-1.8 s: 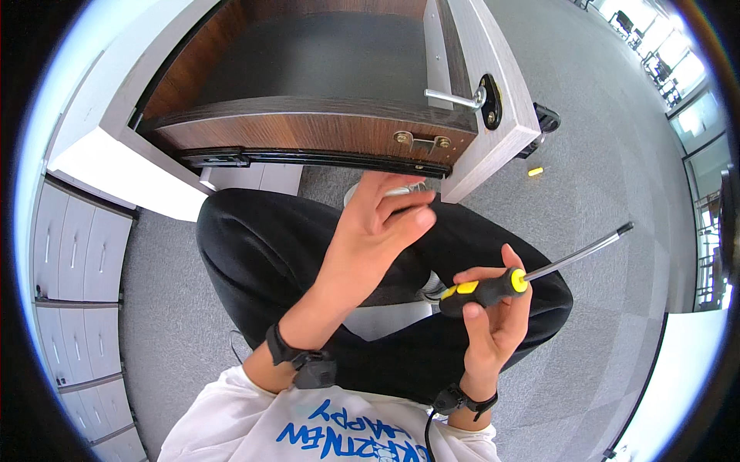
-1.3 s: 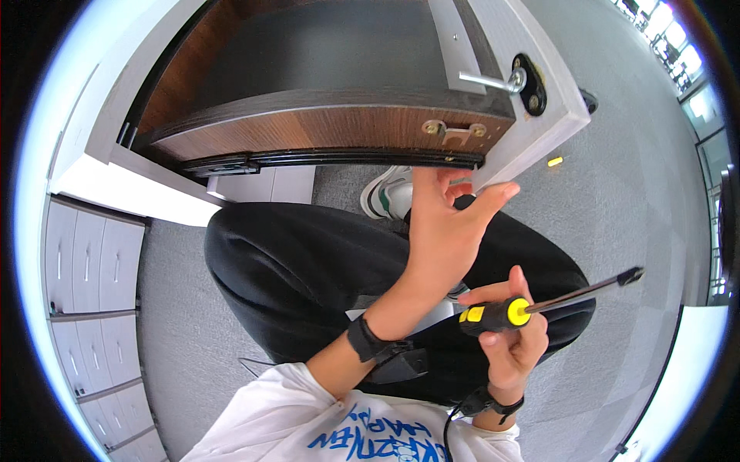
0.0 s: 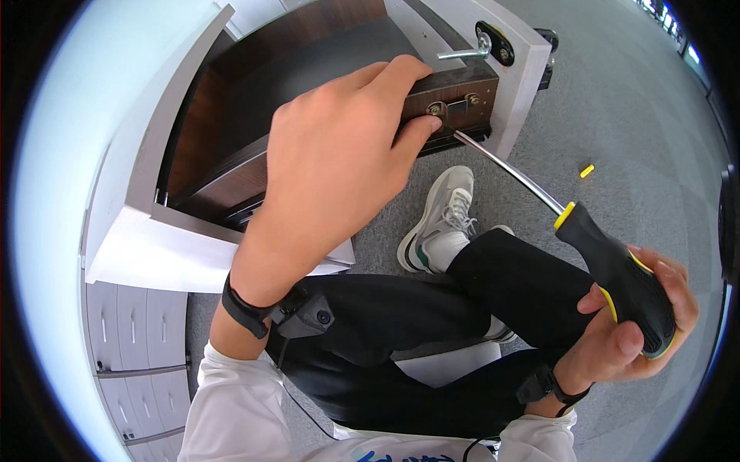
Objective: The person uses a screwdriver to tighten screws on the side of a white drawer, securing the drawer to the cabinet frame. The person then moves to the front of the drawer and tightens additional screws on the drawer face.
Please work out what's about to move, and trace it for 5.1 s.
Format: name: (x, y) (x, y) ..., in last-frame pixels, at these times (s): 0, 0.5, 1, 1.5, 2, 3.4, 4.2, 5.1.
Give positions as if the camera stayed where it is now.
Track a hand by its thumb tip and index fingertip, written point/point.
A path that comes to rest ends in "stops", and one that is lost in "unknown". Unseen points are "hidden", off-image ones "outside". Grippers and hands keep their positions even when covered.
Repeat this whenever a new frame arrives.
black and yellow screwdriver: (575, 225) (559, 233) (552, 253) (542, 239) (511, 246) (532, 326) (532, 218) (533, 270)
left hand: (421, 118)/(415, 77) (398, 128)/(399, 83) (396, 124)/(407, 78) (399, 124)/(404, 78) (408, 119)/(404, 88) (426, 150)/(422, 83) (412, 119)/(420, 85) (400, 154)/(417, 115)
right hand: (617, 343)/(672, 252) (578, 377)/(655, 269) (555, 408)/(651, 304) (547, 393)/(642, 290) (490, 460)/(621, 332) (555, 372)/(626, 291) (553, 384)/(613, 295) (542, 378)/(546, 385)

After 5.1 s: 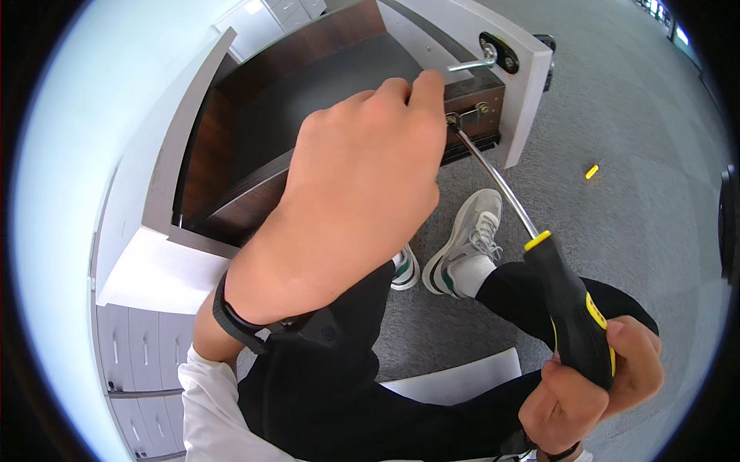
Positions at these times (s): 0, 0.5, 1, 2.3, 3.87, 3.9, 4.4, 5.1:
black and yellow screwdriver: (542, 249) (514, 261) (498, 274) (544, 260) (524, 231) (525, 231) (538, 251) (525, 226)
small brass screw: (451, 119) (451, 119) (451, 119) (451, 119) hidden hidden (435, 105) (433, 106)
left hand: (399, 144)/(413, 105) (394, 148)/(413, 108) (425, 197)/(500, 131) (419, 131)/(421, 83) (471, 220)/(514, 184) (478, 226)/(516, 193) (494, 221)/(529, 175) (398, 137)/(382, 94)
right hand: (563, 363)/(568, 368) (546, 361)/(626, 273) (554, 331)/(544, 292) (577, 379)/(621, 313) (517, 401)/(632, 289) (527, 402)/(640, 285) (538, 361)/(569, 296) (556, 348)/(605, 279)

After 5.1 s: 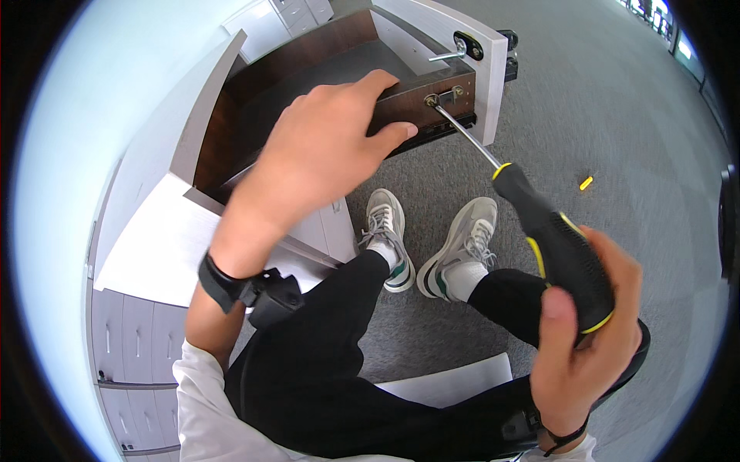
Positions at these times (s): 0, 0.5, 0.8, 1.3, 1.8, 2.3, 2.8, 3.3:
black and yellow screwdriver: (509, 180) (520, 184) (518, 204) (495, 202) (501, 195) (479, 205) (499, 214) (494, 215)
small brass screw: (430, 100) (428, 107) (422, 116) (422, 112) (421, 112) (417, 114) stops
left hand: (401, 124)/(387, 90) (387, 122)/(376, 94) (382, 129)/(373, 102) (389, 128)/(373, 101) (408, 122)/(374, 109) (401, 122)/(370, 110) (396, 123)/(364, 114) (395, 124)/(363, 115)
right hand: (551, 286)/(588, 227) (574, 296)/(591, 223) (585, 330)/(626, 247) (530, 315)/(536, 288) (564, 333)/(600, 248) (474, 347)/(557, 245) (517, 327)/(525, 317) (488, 333)/(576, 262)

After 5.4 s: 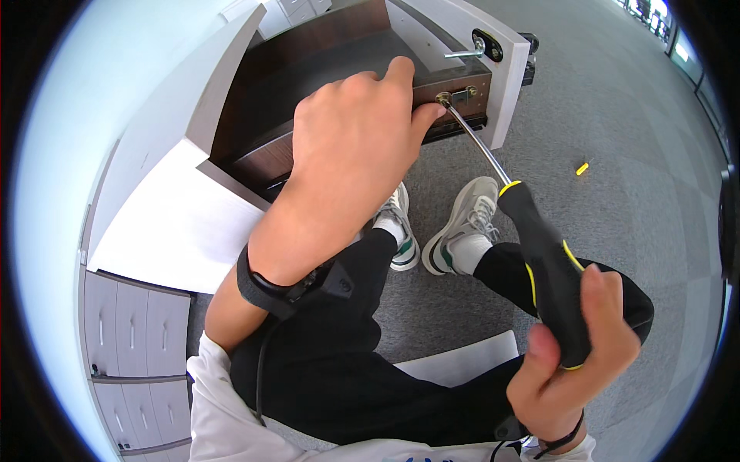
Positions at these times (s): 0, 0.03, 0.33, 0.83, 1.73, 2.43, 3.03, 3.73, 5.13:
small brass screw: (442, 98) (443, 99) (442, 100) (443, 102) (441, 102) (433, 101) stops
right hand: (520, 336)/(568, 273) (520, 333)/(557, 276) (499, 339)/(553, 267) (542, 321)/(562, 265) (550, 303)/(638, 232) (521, 332)/(532, 291) (528, 324)/(551, 281) (534, 318)/(555, 287) (525, 325)/(532, 291)

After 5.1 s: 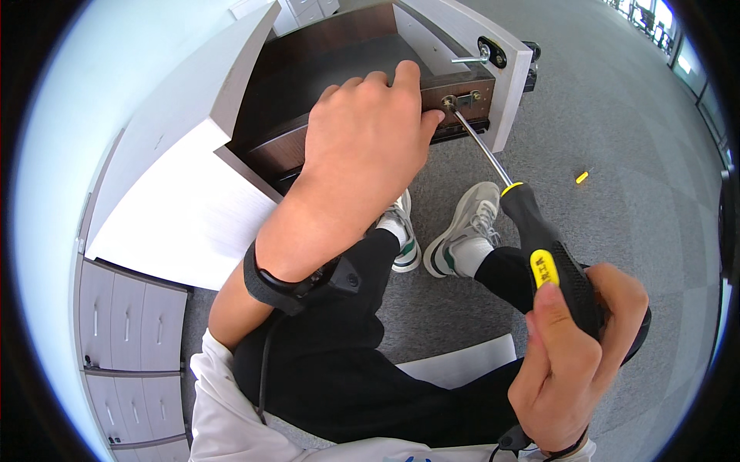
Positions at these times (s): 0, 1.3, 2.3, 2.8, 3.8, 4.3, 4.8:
black and yellow screwdriver: (517, 198) (516, 199) (531, 194) (529, 197) (527, 201) (536, 194) (553, 203)
right hand: (534, 318)/(545, 281) (535, 338)/(570, 280) (570, 353)/(623, 238) (550, 353)/(630, 241) (547, 326)/(609, 266) (577, 312)/(596, 256) (601, 316)/(620, 263)

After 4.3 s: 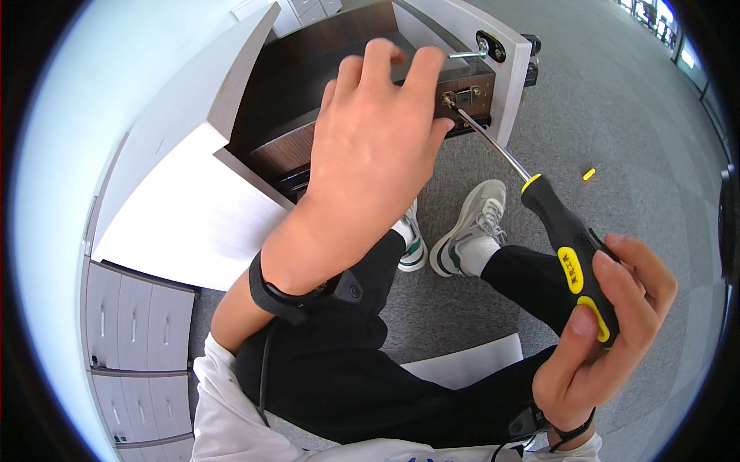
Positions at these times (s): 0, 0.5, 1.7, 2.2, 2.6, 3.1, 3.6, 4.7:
black and yellow screwdriver: (536, 192) (554, 200) (572, 199) (571, 196) (587, 194) (591, 198) (590, 195) (584, 202)
small brass screw: (449, 100) hidden hidden hidden hidden (168, 140) (169, 144) (172, 121)
left hand: (430, 114)/(430, 67) (437, 112)/(446, 98) (429, 110)/(437, 103) (437, 121)/(429, 122) (387, 60)/(370, 61) (155, 142)/(155, 146) (161, 148)/(163, 136) (166, 124)/(171, 127)
right hand: (579, 314)/(599, 256) (604, 318)/(625, 263) (613, 293)/(622, 252) (614, 287)/(623, 246) (634, 272)/(639, 235) (635, 275)/(639, 234) (640, 272)/(640, 232) (635, 274)/(637, 235)

